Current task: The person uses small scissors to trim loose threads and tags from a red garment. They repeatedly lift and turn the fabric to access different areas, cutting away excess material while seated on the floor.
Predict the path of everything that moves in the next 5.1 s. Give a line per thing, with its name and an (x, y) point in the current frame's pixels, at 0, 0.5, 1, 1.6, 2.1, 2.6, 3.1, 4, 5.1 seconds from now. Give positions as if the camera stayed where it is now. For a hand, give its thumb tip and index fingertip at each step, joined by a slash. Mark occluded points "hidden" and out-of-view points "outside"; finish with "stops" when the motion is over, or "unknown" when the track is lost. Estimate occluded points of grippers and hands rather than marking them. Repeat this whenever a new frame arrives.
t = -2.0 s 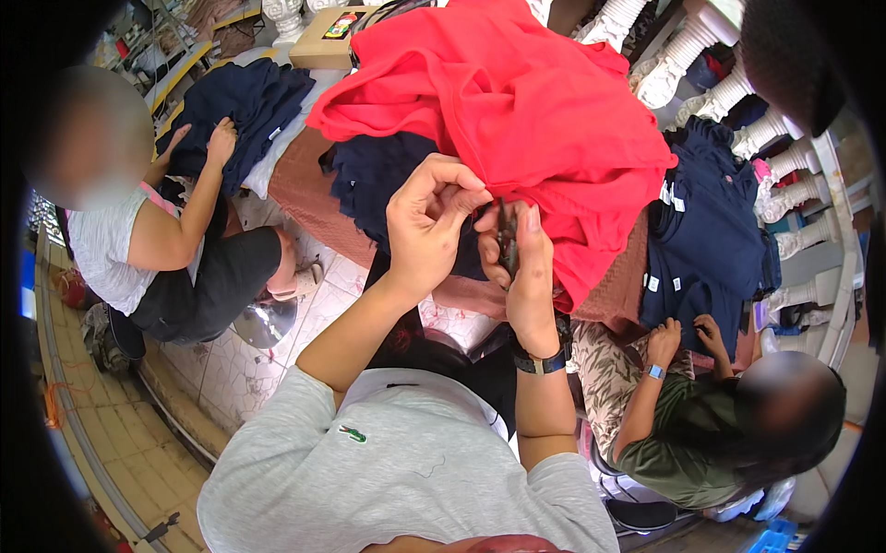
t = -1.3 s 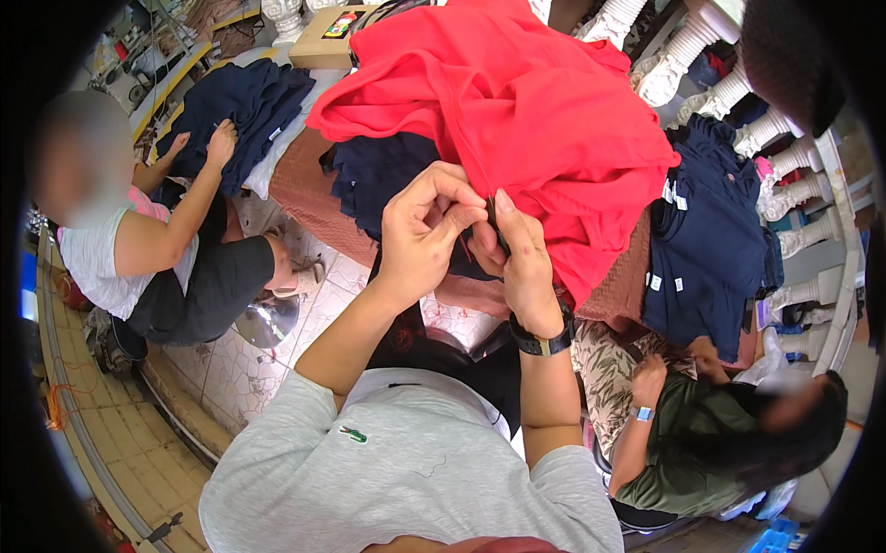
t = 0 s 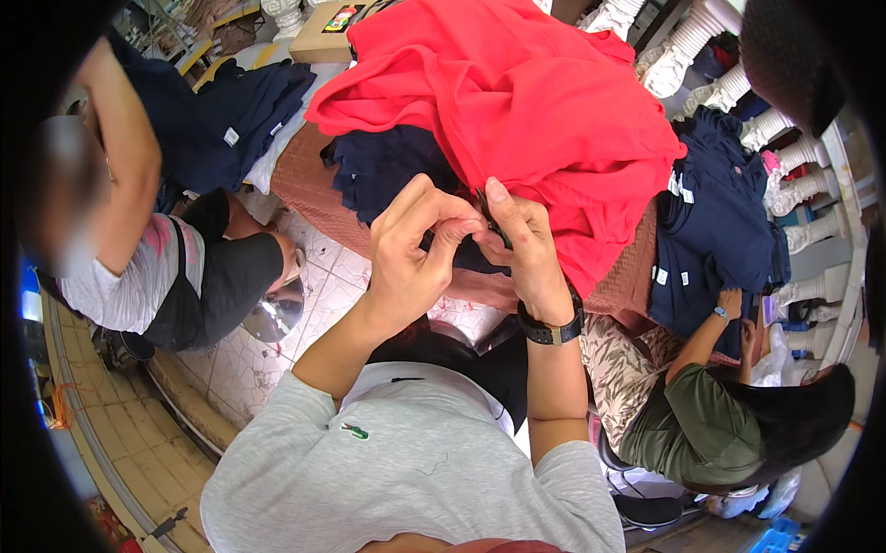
red shirt: (505, 113) (501, 111) (501, 105) (509, 93) (512, 98) (513, 91) (515, 97) (497, 96) (549, 59)
small black thread scissors: (491, 218) (513, 240) (553, 214) (558, 209) (569, 190) (556, 199) (577, 196) (647, 160) (478, 63)
left hand: (474, 214)/(468, 219) (459, 190)/(467, 174) (517, 100)/(529, 82) (533, 158)/(543, 138) (522, 134)/(512, 142) (531, 138)/(519, 135) (526, 169)/(529, 151) (348, 153)/(367, 106) (371, 23)/outside
right hand: (499, 178)/(482, 239) (487, 218)/(513, 200) (526, 174)/(530, 162) (537, 176)/(538, 158) (541, 167)/(530, 167) (535, 171)/(533, 164) (557, 174)/(537, 165) (600, 133)/(610, 126) (410, 64)/(425, 43)

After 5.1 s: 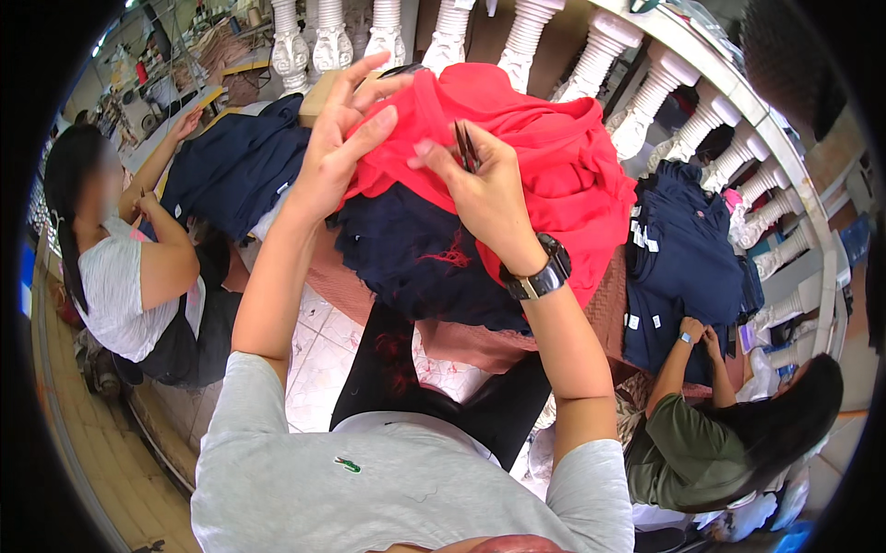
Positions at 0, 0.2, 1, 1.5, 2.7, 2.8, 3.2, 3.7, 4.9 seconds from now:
red shirt: (519, 145) (502, 144) (527, 132) (518, 166) (526, 170) (531, 168) (537, 148) (536, 126) (507, 184)
small black thread scissors: (468, 149) (596, 79) (698, 112) (649, 177) (626, 152) (634, 151) (654, 166) (675, 152) (598, 254)
left hand: (395, 115)/(394, 69) (419, 180)/(375, 73) outside (357, 140)/(373, 114) (445, 133)/(445, 117) (436, 95)/(438, 86) outside outside (441, 251)/(422, 187)
right hand: (420, 148)/(429, 132) (550, 59)/(553, 57) (672, 88)/(676, 101) (618, 166)/(633, 169) (617, 125)/(618, 130) (599, 139)/(605, 141) (619, 149)/(623, 153) (642, 137)/(639, 141) (590, 253)/(588, 226)

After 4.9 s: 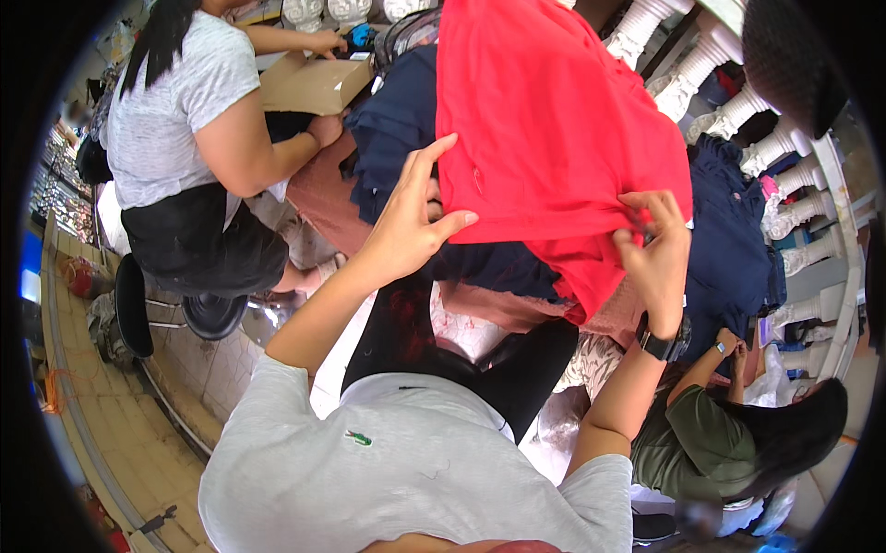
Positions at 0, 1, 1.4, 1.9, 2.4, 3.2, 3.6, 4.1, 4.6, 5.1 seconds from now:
red shirt: (554, 138) (538, 156) (534, 160) (539, 161) (544, 146) (534, 161) (537, 162) (537, 162) (535, 164) (534, 156)
small black thread scissors: (645, 229) (529, 237) (486, 245) (506, 273) (527, 256) (510, 274) (484, 289) (491, 264) (523, 291) (556, 273)
left hand: (473, 208)/(455, 134) (452, 246)/(446, 243) (460, 255)/(455, 251) (441, 304)/(437, 289) (511, 225)/(525, 206) (439, 235)/(435, 233) (450, 254)/(447, 252) (461, 266)/(458, 264) (473, 289)/(460, 248) (473, 251)/(456, 224)
right hand: (637, 226)/(637, 197) (525, 225)/(504, 228) (496, 217)/(474, 248) (507, 239)/(495, 271) (511, 232)/(510, 257) (492, 254)/(488, 260) (489, 258)/(465, 299) (501, 234)/(481, 270) (503, 273)/(511, 257) (543, 249)/(549, 221)

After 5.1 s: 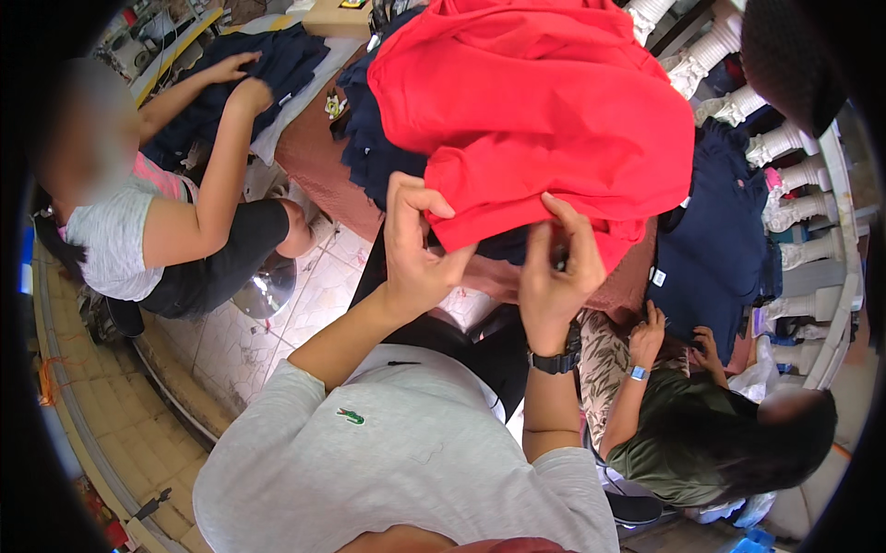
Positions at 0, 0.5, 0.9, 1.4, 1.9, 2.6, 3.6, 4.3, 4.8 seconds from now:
red shirt: (540, 124) (537, 76) (535, 70) (558, 78) stops
small black thread scissors: (558, 252) (602, 74) (639, 109) (666, 84) (605, 140) (589, 93) (625, 119) (596, 119) (585, 118)
left hand: (468, 223)/(451, 194) (436, 77)/(467, 58) (395, 31)/(448, 28) (464, 86)/(442, 100) (537, 136)/(545, 89) (527, 85)/(523, 91) (540, 112)/(536, 107) (532, 96)/(531, 106) (532, 96)/(533, 106)
right hand: (544, 224)/(553, 195) (581, 65)/(591, 46) (626, 93)/(640, 86) (642, 74)/(670, 63) (566, 137)/(587, 112) (570, 104)/(592, 77) (592, 94)/(598, 90) (580, 117)/(582, 109) (579, 121)/(578, 110)

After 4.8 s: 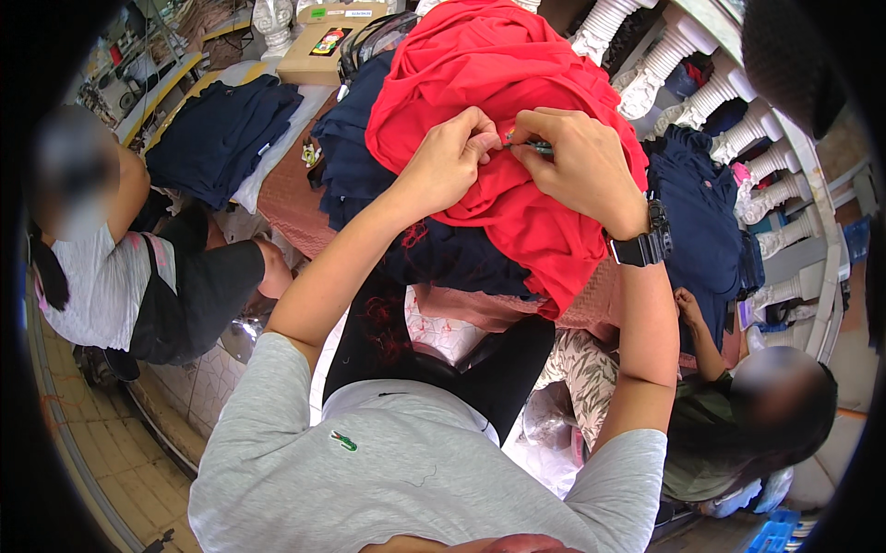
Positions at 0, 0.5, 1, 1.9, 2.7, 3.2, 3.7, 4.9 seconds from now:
red shirt: (505, 113) (504, 135) (516, 137) (557, 151) (519, 156) (521, 164) (523, 162) (519, 174)
small black thread scissors: (534, 147) (622, 141) (647, 123) (647, 177) (592, 279) (627, 291) (561, 284) (530, 271)
left hand: (485, 133)/(487, 142) (432, 149)/(417, 146) (431, 147)/(449, 101) (556, 74)/(596, 65) (533, 234)/(556, 224) (531, 221)/(530, 208) (526, 218)/(524, 213) (511, 255)/(512, 246)
right hand: (528, 150)/(527, 140) (601, 125)/(619, 109) (625, 106)/(631, 100) (633, 171)/(649, 163) (580, 271)/(589, 250) (605, 277)/(624, 254) (592, 262)/(541, 270) (552, 244)/(521, 271)

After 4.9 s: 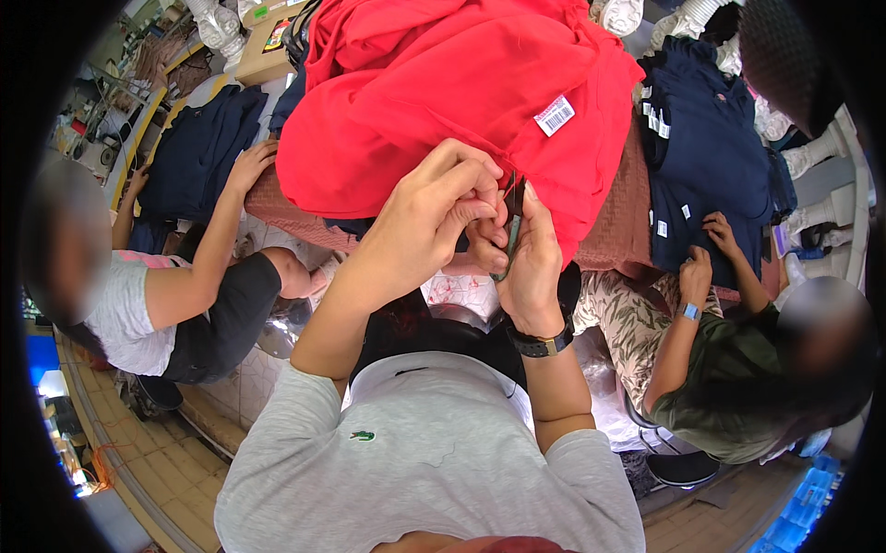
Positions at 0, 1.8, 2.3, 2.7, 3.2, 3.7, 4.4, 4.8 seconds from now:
red shirt: (471, 111) (463, 104) (460, 102) (461, 99) (473, 99) (456, 86) stops
small black thread scissors: (514, 221) (509, 218) (506, 195) (563, 200) (627, 183) (612, 169) stops
left hand: (482, 207)/(481, 197) (480, 165)/(477, 161) (481, 180)/(477, 173) (425, 148)/(440, 133) (455, 67)/(443, 55) (553, 136)/(546, 115) (544, 126)/(533, 109) (542, 127)/(538, 113)
right hand: (535, 185)/(502, 223) (516, 188)/(495, 198) (517, 169)/(492, 204) (542, 193)/(558, 173) (596, 150)/(600, 158) (592, 142)/(581, 151) stops

